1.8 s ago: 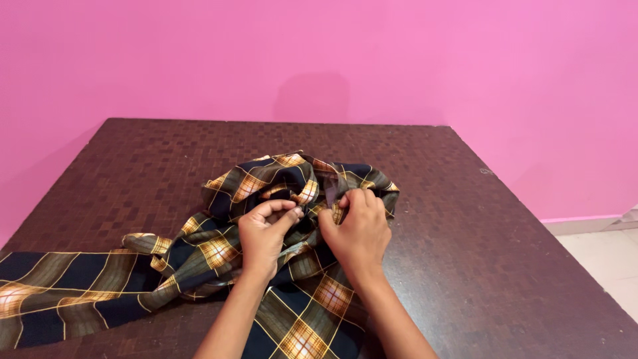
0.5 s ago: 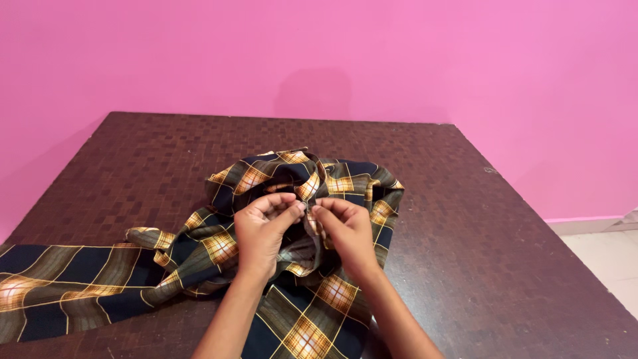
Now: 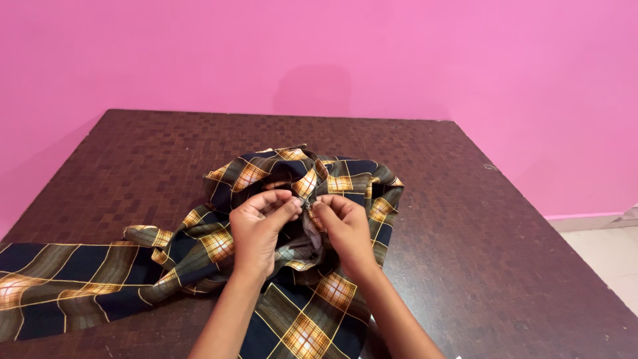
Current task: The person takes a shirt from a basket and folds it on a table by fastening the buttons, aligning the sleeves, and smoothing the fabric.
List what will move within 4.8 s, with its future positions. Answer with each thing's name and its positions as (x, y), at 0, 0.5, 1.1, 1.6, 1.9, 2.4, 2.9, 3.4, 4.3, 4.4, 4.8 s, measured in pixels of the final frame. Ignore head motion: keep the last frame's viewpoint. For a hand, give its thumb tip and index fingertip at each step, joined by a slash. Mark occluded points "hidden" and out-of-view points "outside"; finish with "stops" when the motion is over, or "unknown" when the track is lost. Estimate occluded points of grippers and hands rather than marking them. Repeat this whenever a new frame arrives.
navy and yellow plaid shirt: (294, 239) (294, 239) (292, 240) (296, 244) (295, 244) (297, 244) (298, 245) (301, 245) (309, 247) (296, 248) (285, 237)
left hand: (296, 202)/(292, 195) (300, 203)/(295, 196) (298, 204)/(295, 197) (308, 207)/(302, 196) (301, 205)/(300, 199) (304, 205)/(307, 206) (303, 207)/(306, 205) (302, 202)/(310, 204) (305, 203)/(301, 200) (295, 194)/(297, 192) (260, 177)/(267, 178)
right hand: (316, 203)/(311, 206) (320, 202)/(314, 206) (321, 204)/(310, 205) (311, 210)/(314, 202) (307, 212)/(314, 207) (310, 213)/(317, 208) (307, 216)/(312, 211) (312, 206)/(314, 203) (318, 202)/(315, 201) (300, 219)/(316, 199) (313, 227)/(320, 194)

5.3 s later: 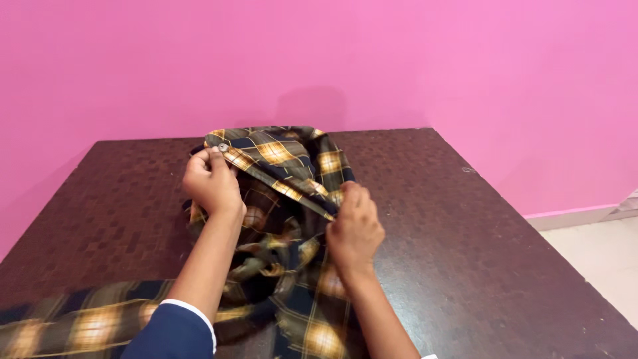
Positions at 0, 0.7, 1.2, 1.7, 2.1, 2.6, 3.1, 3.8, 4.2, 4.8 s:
navy and yellow plaid shirt: (274, 234) (287, 246) (262, 233) (267, 221) (265, 229) (254, 236) (247, 242) (269, 224) (263, 241) (249, 247)
left hand: (216, 148)/(222, 152) (261, 240)/(274, 227) (197, 230)/(204, 225) (267, 259)/(272, 250) (255, 240)/(237, 256) (220, 179)/(218, 190) (185, 171)/(182, 175) (141, 143)/(142, 148) (200, 165)/(199, 159) (207, 217)/(210, 201)
right hand: (347, 213)/(346, 187) (344, 200)/(351, 188) (339, 208)/(346, 189) (320, 216)/(321, 189) (322, 211)/(333, 182) (290, 225)/(290, 216) (260, 199)/(258, 200) (373, 181)/(371, 158) (333, 250)/(330, 235) (247, 225)/(266, 195)

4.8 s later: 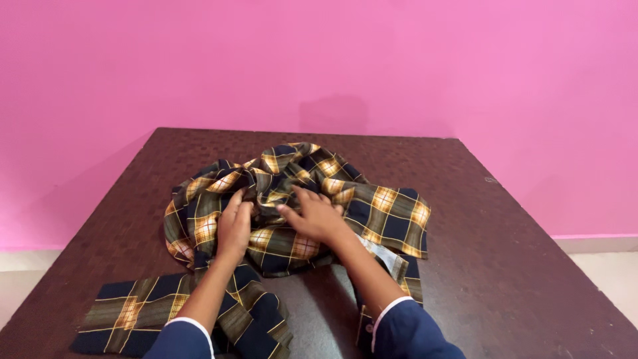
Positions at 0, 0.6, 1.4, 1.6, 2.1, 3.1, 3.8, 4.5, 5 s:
left hand: (246, 202)/(248, 189) (244, 195)/(244, 193) (260, 220)/(248, 215) (260, 219)/(246, 216) (259, 216)/(253, 215) (273, 215)/(276, 213) (277, 216)/(279, 214) (276, 218)/(277, 216) (277, 213)/(278, 208)
right hand: (280, 210)/(297, 187) (299, 200)/(317, 205) (281, 208)/(295, 208) (271, 224)/(287, 213) (283, 220)/(289, 218) (298, 205)/(294, 207) (283, 219)/(287, 217) (287, 221)/(286, 220) (286, 213)/(283, 211)

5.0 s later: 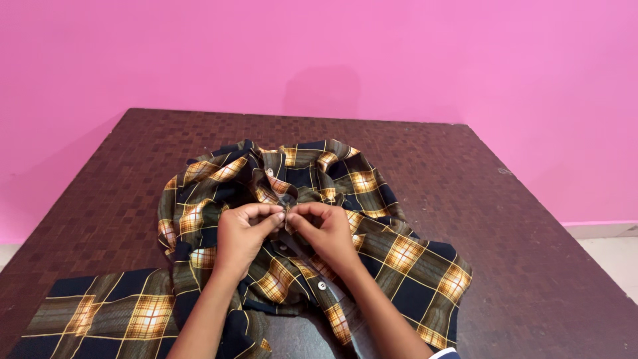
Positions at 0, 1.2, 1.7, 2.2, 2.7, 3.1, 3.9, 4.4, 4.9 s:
navy and yellow plaid shirt: (287, 246) (292, 243) (282, 244) (281, 241) (281, 239) (284, 224) (294, 223) stops
left hand: (280, 215)/(281, 209) (286, 207)/(284, 204) (269, 194)/(273, 196) (243, 181)/(248, 179) (265, 198)/(257, 189) (266, 180)/(260, 176) (290, 218)/(283, 212) (288, 212)/(285, 212) (284, 211)/(285, 212)
right hand: (292, 217)/(288, 214) (297, 209)/(293, 212) (289, 223)/(298, 201) (299, 216)/(295, 210) (291, 233)/(306, 188) (308, 216)/(313, 195) (322, 210)/(318, 202) (306, 214)/(307, 209) (307, 207)/(309, 206)

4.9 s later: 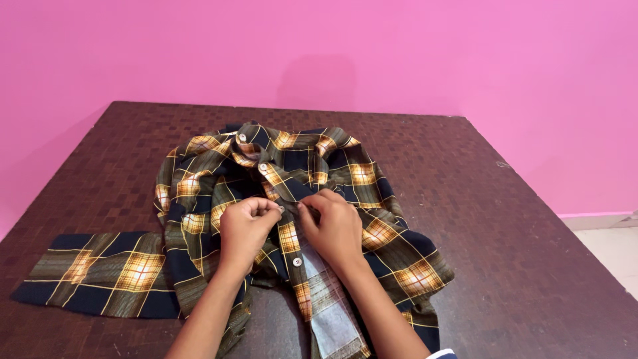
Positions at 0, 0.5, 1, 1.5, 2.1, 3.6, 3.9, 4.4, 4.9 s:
navy and yellow plaid shirt: (286, 221) (287, 221) (287, 221) (287, 222) (283, 223) (287, 222) (284, 222) (282, 210) (288, 198)
left hand: (277, 210)/(278, 211) (280, 207)/(281, 204) (285, 207)/(287, 204) (282, 206)/(284, 201) (284, 203)/(284, 200) (280, 201)/(279, 200) (272, 196)/(274, 194) (267, 196)/(255, 177) (311, 223)/(304, 214)
right hand: (301, 206)/(304, 205) (301, 203)/(304, 203) (298, 207)/(301, 204) (299, 204)/(293, 201) (288, 209)/(297, 207) (290, 205)/(292, 197) (294, 214)/(297, 206) (312, 198)/(307, 196) (314, 200)/(324, 193)

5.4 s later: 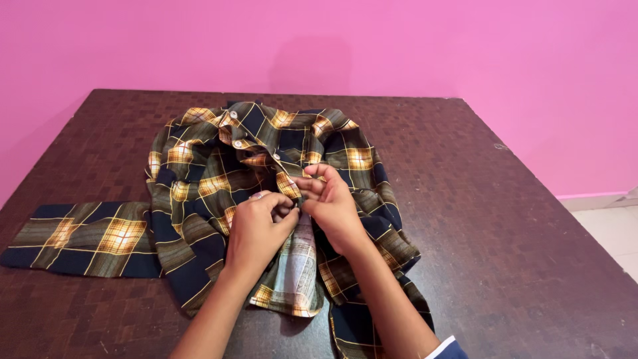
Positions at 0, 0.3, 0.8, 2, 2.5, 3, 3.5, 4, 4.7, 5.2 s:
left hand: (295, 210)/(289, 205) (282, 203)/(275, 206) (274, 198)/(267, 203) (284, 206)/(283, 199) (287, 209)/(286, 201) (290, 211)/(286, 202) (288, 206)/(288, 200) (286, 204)/(285, 198) (286, 204)/(285, 195) (281, 198)/(283, 198)
right hand: (302, 206)/(304, 171) (298, 198)/(305, 195) (320, 176)/(315, 184) (299, 211)/(298, 198) (306, 205)/(308, 192) (311, 205)/(307, 198) (303, 202)/(299, 195) (302, 203)/(295, 200) (294, 206)/(302, 180) (285, 206)/(295, 186)

